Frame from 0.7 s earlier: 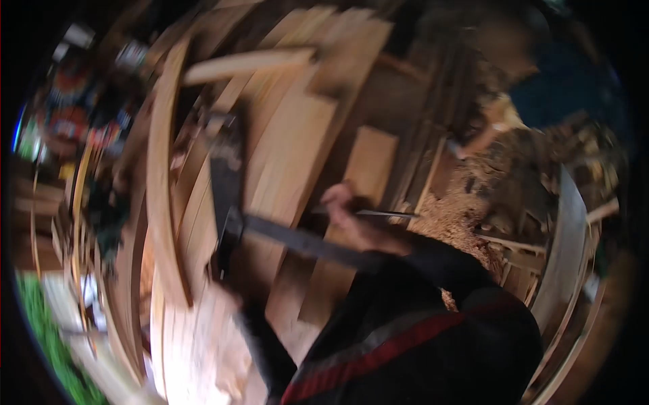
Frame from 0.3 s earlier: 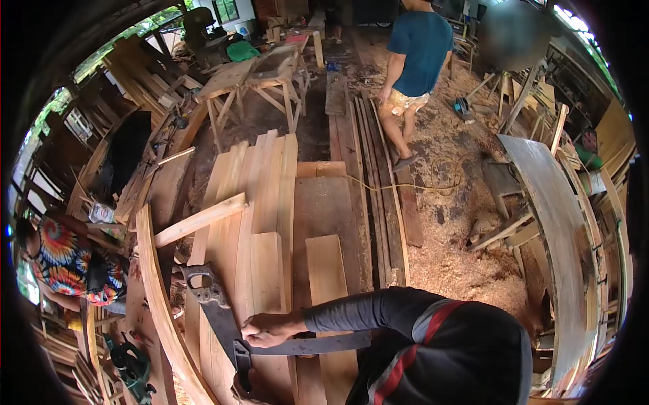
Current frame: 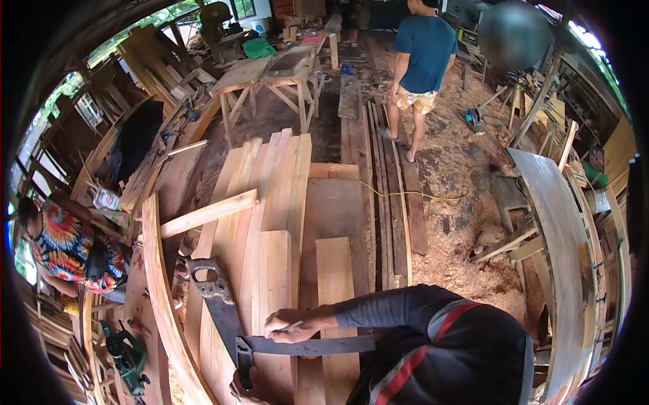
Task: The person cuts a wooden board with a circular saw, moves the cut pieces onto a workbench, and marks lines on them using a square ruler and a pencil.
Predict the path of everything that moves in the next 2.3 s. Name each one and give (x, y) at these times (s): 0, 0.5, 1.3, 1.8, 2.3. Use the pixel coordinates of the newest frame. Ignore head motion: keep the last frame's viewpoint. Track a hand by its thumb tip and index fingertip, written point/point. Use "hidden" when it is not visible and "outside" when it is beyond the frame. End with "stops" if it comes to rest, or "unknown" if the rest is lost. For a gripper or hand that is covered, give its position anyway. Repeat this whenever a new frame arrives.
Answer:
black metal square ruler: (296, 346) (294, 347) (282, 291) (281, 275) (281, 271)
thin dark pencil: (288, 327) (288, 327) (373, 271) stops
left hand: (252, 369)/(241, 371) (252, 369)/(239, 372) (250, 317)/(236, 317) (250, 306)/(234, 302) (249, 306)/(233, 302)
right hand: (273, 337)/(271, 338) (271, 337)/(267, 337) (348, 276)/(342, 277) (344, 272)/(338, 272) (343, 271)/(337, 270)

